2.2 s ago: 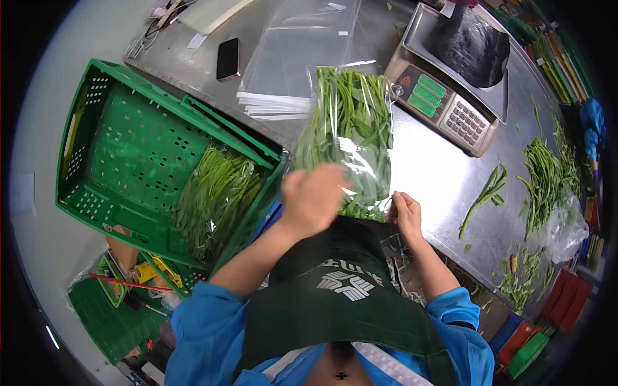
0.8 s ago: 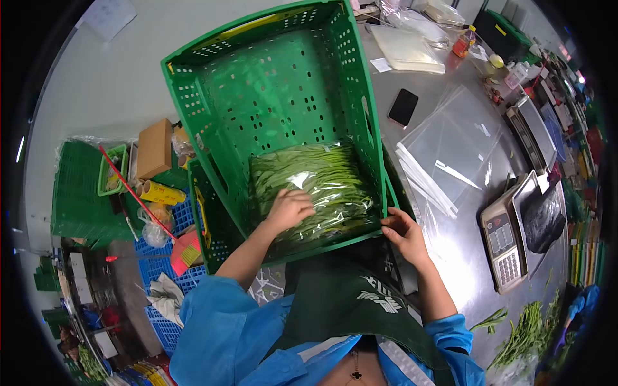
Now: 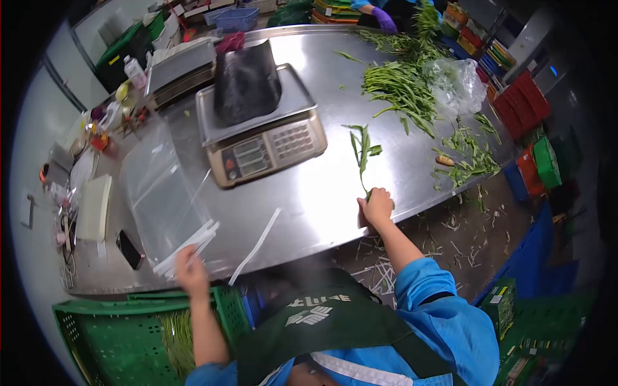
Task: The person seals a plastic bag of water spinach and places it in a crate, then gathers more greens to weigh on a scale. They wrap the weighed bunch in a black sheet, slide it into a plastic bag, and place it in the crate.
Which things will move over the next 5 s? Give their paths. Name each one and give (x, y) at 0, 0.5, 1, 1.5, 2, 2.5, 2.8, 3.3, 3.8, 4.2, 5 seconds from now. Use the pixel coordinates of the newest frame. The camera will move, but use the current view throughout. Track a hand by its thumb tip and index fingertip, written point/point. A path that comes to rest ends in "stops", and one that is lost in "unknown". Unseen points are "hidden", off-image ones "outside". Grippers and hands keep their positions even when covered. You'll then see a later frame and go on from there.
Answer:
large bunch of water spinach: (401, 89) (401, 89) (403, 84) (402, 90) (392, 89) (368, 128) (362, 138) (364, 136) (365, 131) (362, 127) (356, 124)
single water spinach stem: (363, 157) (407, 127) (410, 119) hidden hidden hidden hidden hidden hidden hidden hidden
left hand: (194, 255)/(193, 247) (405, 154)/(403, 153) (379, 83)/(373, 73) (387, 76)/(377, 73) (390, 111)/(377, 104) (342, 159)/(341, 145) (377, 165)/(382, 153) (386, 159)/(391, 153) (390, 167)/(397, 159) (347, 162)/(346, 151) (335, 142)/(332, 131)
right hand: (364, 199)/(374, 195) (392, 166)/(386, 161) (393, 117)/(393, 120) (387, 78)/(383, 81) (395, 118)/(389, 113) (388, 179)/(388, 175) (366, 202)/(369, 203) (387, 183)/(388, 173) (465, 151)/(461, 147) (371, 149)/(370, 145) (345, 156)/(347, 152)

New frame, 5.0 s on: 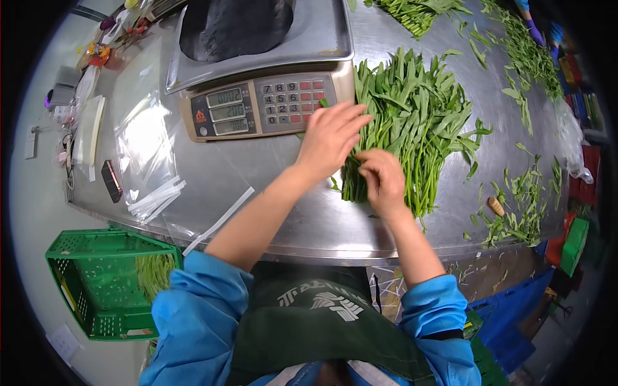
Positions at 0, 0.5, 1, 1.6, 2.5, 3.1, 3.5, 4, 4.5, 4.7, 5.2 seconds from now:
large bunch of water spinach: (406, 125) (411, 134) (408, 130) (404, 123) (419, 137) (384, 185) (435, 183) (488, 193) (235, 31) (227, 36) (212, 34)
black wrapping sheet: (237, 27) (237, 27) (237, 27) (237, 27) (237, 27) (237, 27) (237, 27) outside outside outside (330, 4)
left hand: (357, 136)/(359, 116) (347, 155)/(359, 141) (373, 167)/(387, 144) (383, 169)/(392, 147) (411, 181)/(403, 168) (363, 265)/(367, 266) (281, 192)/(297, 165) (236, 32)/(251, 26) (253, 94)/(269, 81) (218, 99)/(228, 87) (233, 45)/outside
right hand: (361, 167)/(366, 165) (514, 218)/(522, 206) (417, 123)/(420, 109) (401, 93)/(404, 90) (404, 194)/(407, 170) (381, 249)/(342, 234) (400, 286)/(377, 252) (430, 292)/(418, 252) (319, 38)/(296, 2) (300, 53)/outside (383, 23)/(384, 18)

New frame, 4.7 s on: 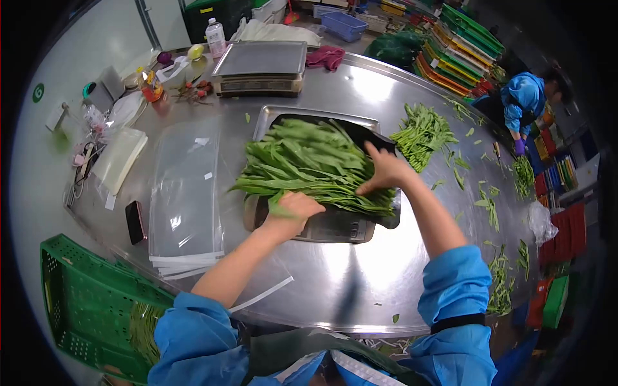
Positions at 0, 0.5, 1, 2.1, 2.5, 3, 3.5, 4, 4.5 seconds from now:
smaller bunch of water spinach: (422, 135) (422, 135) (422, 135) (422, 135) (423, 131) (426, 144) (408, 238) stops
left hand: (308, 212)/(319, 207) (347, 191)/(348, 150) (342, 193)/(352, 158) (346, 271)/(349, 269) (345, 265)/(349, 261) (346, 266)/(348, 262) (344, 267)/(346, 265) (398, 284)/(401, 282) (403, 292)/(407, 290)
right hand: (362, 195)/(371, 142) (410, 183)/(410, 177) (446, 239)/(442, 240) (425, 196)/(435, 190) (408, 127)/(437, 140) (426, 158)/(449, 148) (418, 280)/(446, 271) (433, 277)/(432, 277) (433, 276)/(428, 275)

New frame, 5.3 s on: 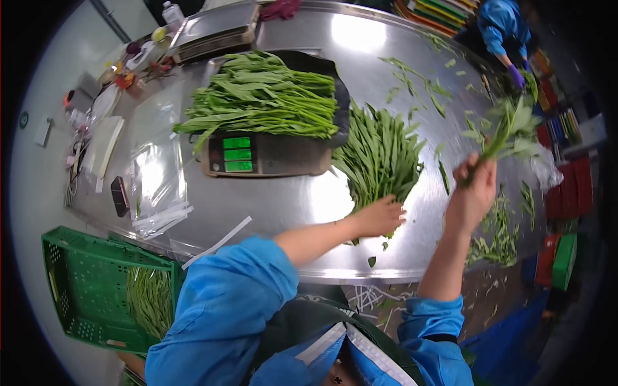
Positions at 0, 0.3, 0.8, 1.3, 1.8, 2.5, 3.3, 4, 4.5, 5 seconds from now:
large bunch of water spinach: (263, 98) (263, 98) (263, 98) (263, 98) (263, 98) (263, 98) (263, 98) (263, 98) (244, 96) (229, 94)
small handful of water spinach: (502, 135) (277, 90) hidden hidden hidden hidden hidden hidden hidden hidden
small handful of water spinach: hidden hidden hidden hidden hidden (398, 179) (461, 9) (231, 81) hidden hidden
left hand: (392, 232)/(401, 221) (316, 162)/(319, 145) (229, 104)/(232, 89) (163, 138)/(164, 131) (299, 212)/(304, 209) (353, 236)/(360, 232) (381, 244)/(391, 239) (168, 161)/(163, 142) (260, 101)/(266, 79) (181, 90)/(186, 80)
right hand: (482, 158)/(479, 140) (299, 117)/(287, 107) (498, 163)/(483, 156) (392, 198)/(391, 202) (366, 205)/(379, 204) (389, 195)/(387, 200) (434, 56)/(427, 51) (341, 170)/(339, 164) (306, 105)/(302, 98) (498, 190)/(506, 183)

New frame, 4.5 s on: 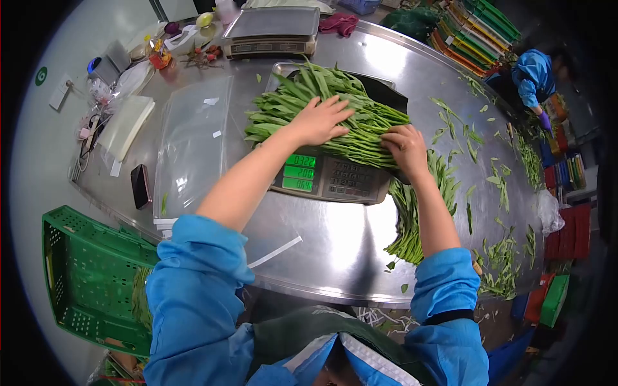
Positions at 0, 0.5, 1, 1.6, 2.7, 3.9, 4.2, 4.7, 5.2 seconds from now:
large bunch of water spinach: (328, 118) (337, 118) (349, 147) (386, 233) (245, 325) (207, 321) (133, 291) (180, 286) (207, 267)
black wrapping sheet: (384, 94) (384, 94) (372, 135) (354, 186) (264, 263) (224, 256) (219, 203) (230, 204) outside
clear plastic bag: hidden hidden hidden hidden (207, 245) (210, 305) (147, 301) (173, 276) (200, 262)
left hand: (346, 128)/(354, 106) (280, 97)/(287, 86) (317, 208)/(325, 197) (372, 218)/(360, 198) (251, 289)/(253, 284) (184, 325)/(193, 328) (63, 325)/(87, 328) (103, 292)/(106, 297) (71, 253)/(92, 244)
right hand: (388, 142)/(386, 136) (514, 235)/(520, 229) (391, 174)/(371, 168) (378, 243)/(398, 200) (261, 316)/(258, 286) (275, 308)/(283, 311) outside (179, 267)/(181, 249) unknown

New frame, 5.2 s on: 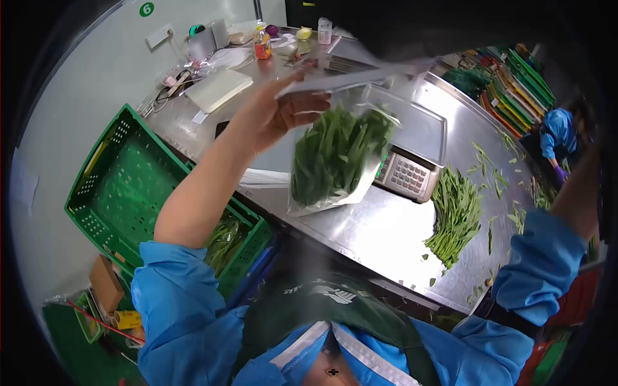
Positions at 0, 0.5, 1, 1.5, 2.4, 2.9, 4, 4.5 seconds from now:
large bunch of water spinach: (336, 156) (338, 164) (291, 147) (308, 220) (302, 231) (316, 221) (212, 193) (181, 238)
black wrapping sheet: (435, 24) (402, 101) stops
clear plastic bag: (340, 145) (338, 145) (278, 132) (307, 236) (302, 251) (314, 220) (213, 193) (183, 240)
left hand: (294, 69)/(313, 78) (272, 107)/(283, 127) (152, 100)/(165, 96) (277, 299)/(285, 302) (264, 278)/(266, 262) (270, 241)/(271, 242) (195, 230)/(195, 214) (150, 226)/(145, 221)

